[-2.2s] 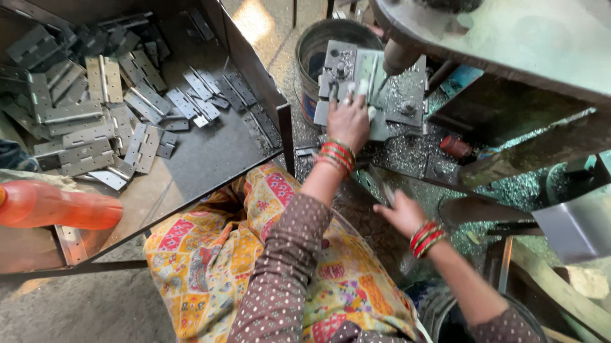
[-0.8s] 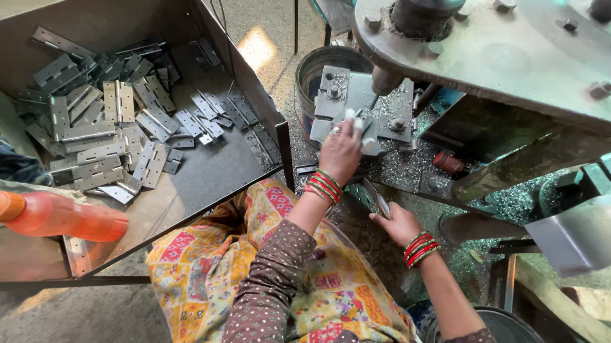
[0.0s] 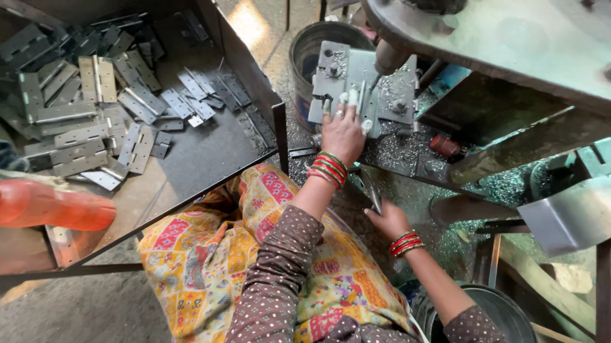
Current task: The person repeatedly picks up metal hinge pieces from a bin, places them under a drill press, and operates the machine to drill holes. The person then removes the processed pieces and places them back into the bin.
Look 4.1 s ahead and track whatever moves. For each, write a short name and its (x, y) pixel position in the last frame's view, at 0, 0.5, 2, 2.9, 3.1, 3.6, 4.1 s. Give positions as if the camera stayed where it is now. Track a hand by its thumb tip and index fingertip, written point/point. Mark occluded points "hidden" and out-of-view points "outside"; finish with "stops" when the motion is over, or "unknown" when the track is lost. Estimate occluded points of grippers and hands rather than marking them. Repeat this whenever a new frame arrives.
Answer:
metal drill press lever: (370, 191) (371, 190) (366, 196) (387, 178) (382, 180) (391, 178) (380, 182)
steel hinge: (362, 105) (361, 105) (360, 80) (368, 67) stops
steel hinge: (136, 148) (136, 148) (136, 148) (136, 148) (136, 148) (162, 147) (163, 151)
left hand: (358, 127)/(353, 115) (364, 128)/(354, 118) (358, 116)/(355, 106) (263, 131)/(255, 123) (184, 156)/(164, 145) (185, 156)/(157, 151) (183, 158)/(169, 149)
right hand: (366, 215)/(380, 214) (367, 212)/(380, 210) (363, 210)/(378, 210) (385, 203)/(405, 208) (382, 206)/(400, 208) (394, 211)/(407, 213) (385, 212)/(397, 215)

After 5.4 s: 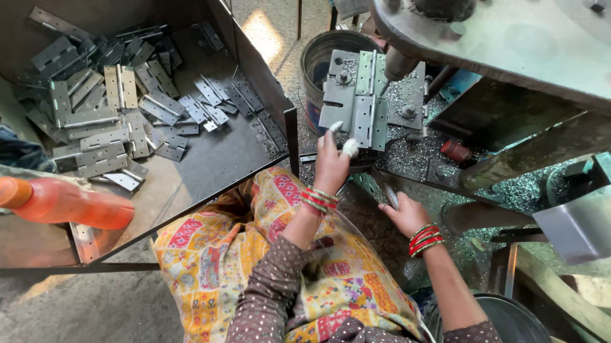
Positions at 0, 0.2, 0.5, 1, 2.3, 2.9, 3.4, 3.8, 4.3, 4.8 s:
metal drill press lever: (385, 188) (385, 188) (386, 189) (383, 192) (377, 203) (378, 189) (376, 203) (381, 197) (377, 201) (375, 199)
steel hinge: (369, 123) (372, 125) (369, 117) (369, 114) (368, 115) (361, 98) (365, 104) (369, 101) (370, 89) (369, 77)
left hand: (351, 141)/(339, 123) (365, 153)/(356, 133) (369, 141)/(363, 133) (371, 136)/(361, 130) (362, 142)/(358, 136) (360, 127)/(355, 123) (362, 127)/(355, 114) (364, 129)/(356, 123) (367, 119)/(360, 106) (362, 109)/(359, 108)
right hand: (380, 205)/(398, 206) (380, 209)/(400, 206) (381, 205)/(402, 204) (380, 211)/(398, 209) (372, 216)/(385, 211) (373, 212)/(390, 213) (373, 214)/(386, 212) stops

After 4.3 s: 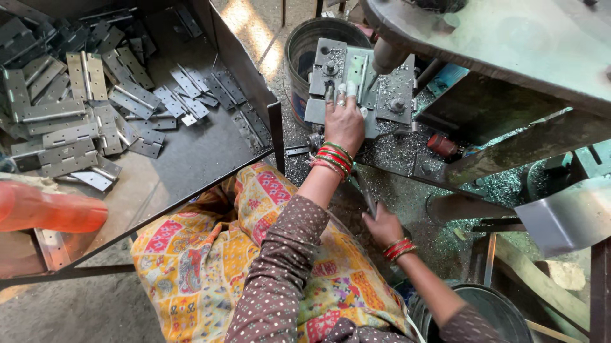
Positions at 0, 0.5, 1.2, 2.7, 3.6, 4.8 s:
metal drill press lever: (366, 194) (365, 192) (374, 183) (367, 172) (368, 193) (370, 192)
steel hinge: (361, 78) (360, 65) (360, 92) (356, 100) (361, 99) (360, 73)
left hand: (357, 110)/(350, 97) (352, 100)/(350, 98) (368, 155)/(354, 128) (361, 121)/(361, 103) (363, 126)/(353, 113) (357, 115)/(355, 108)
right hand: (362, 213)/(378, 208) (362, 211)/(376, 205) (368, 201)/(388, 202) (367, 196)/(382, 195) (365, 207)/(377, 201) (364, 211)/(381, 209)

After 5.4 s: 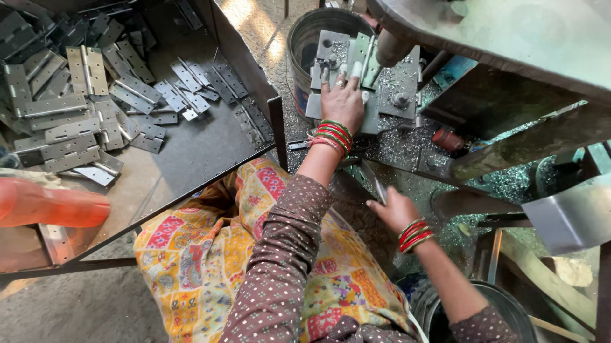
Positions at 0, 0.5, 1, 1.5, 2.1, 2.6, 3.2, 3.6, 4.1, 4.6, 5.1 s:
metal drill press lever: (374, 183) (376, 182) (382, 171) (392, 179) (393, 177) (383, 172) (368, 172) (372, 173) (379, 177) (369, 181) (371, 186)
steel hinge: (366, 61) (365, 47) (362, 56) stops
steel hinge: (99, 171) (99, 171) (99, 171) (104, 176) (111, 176) (140, 155) (277, 101) (340, 104) (363, 109) (362, 88) (364, 96)
left hand: (356, 98)/(354, 97) (365, 89)/(367, 80) (188, 143)/(184, 145) (128, 165)/(111, 170) (115, 186)/(96, 189) (145, 169)/(140, 167) (260, 122)/(253, 110) (318, 126)/(314, 111) (364, 134)/(356, 121) (356, 124)/(353, 114) (361, 128)/(353, 120)
right hand: (370, 205)/(389, 203) (371, 204)/(386, 204) (386, 199)/(402, 199) (391, 213)/(400, 207) (395, 208)/(410, 211) (384, 202)/(400, 204) (367, 195)/(385, 198) (368, 193)/(386, 192) (371, 195)/(393, 193) (363, 203)/(379, 200) (364, 204)/(378, 201)

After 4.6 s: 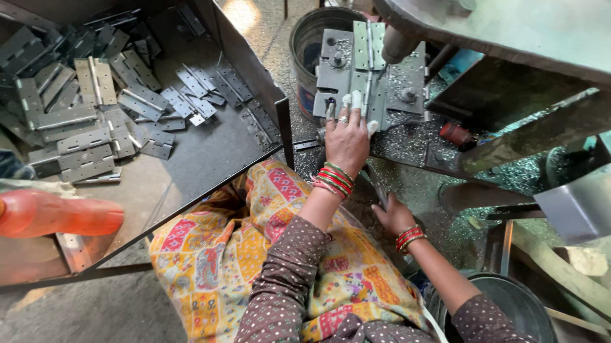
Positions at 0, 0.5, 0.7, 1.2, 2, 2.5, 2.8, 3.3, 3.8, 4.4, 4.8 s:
metal drill press lever: (376, 186) (378, 191) (384, 175) (383, 176) (374, 190) (385, 182) (381, 182) (383, 183) (380, 193) (372, 194) (379, 184)
steel hinge: (368, 95) (370, 102) (366, 91) (367, 77) (367, 58) (376, 138) (384, 114) (354, 105) (370, 104) (361, 95) (368, 73)
left hand: (362, 130)/(358, 120) (367, 134)/(359, 126) (368, 114)/(358, 103) (363, 109)/(360, 105) (358, 100)/(357, 99) (371, 159)/(370, 143) (384, 132)/(379, 127) (362, 127)/(340, 115) (367, 123)/(361, 112) (366, 115)/(356, 104) (365, 110)/(362, 105)
right hand: (370, 208)/(386, 204) (371, 209)/(386, 206) (383, 199)/(401, 196) (381, 200)/(401, 196) (368, 206)/(382, 202) (378, 201)/(399, 200) (377, 202)/(396, 200) (377, 202)/(397, 202) (375, 210)/(388, 209) (369, 207)/(383, 206) (375, 204)/(394, 202)

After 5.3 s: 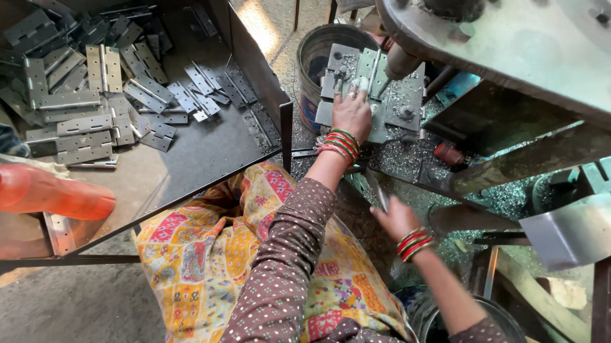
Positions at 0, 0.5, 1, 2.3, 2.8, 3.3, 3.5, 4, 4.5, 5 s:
metal drill press lever: (377, 191) (389, 186) (385, 186) (375, 190) (377, 194) (372, 194) (375, 193) (371, 203) (371, 198) (369, 195)
steel hinge: (186, 99) (186, 99) (180, 99) (229, 138) (285, 115) (366, 127) (369, 125) (367, 125) (367, 104) (366, 88)
left hand: (365, 110)/(363, 105) (302, 139)/(293, 128) (217, 111)/(215, 104) (236, 150)/(234, 142) (292, 136)/(290, 126) (364, 157)/(368, 141) (362, 149)/(357, 139) (360, 147)/(357, 139) (357, 130)/(354, 118) (359, 120)/(356, 113)
right hand: (374, 211)/(392, 211) (386, 211)/(404, 216) (383, 211)/(397, 214) (373, 212)/(391, 211) (372, 213)/(389, 212) (368, 214)/(388, 212) (370, 213)/(389, 211) (366, 222)/(384, 221) (364, 217)/(382, 219) (365, 217)/(383, 219)

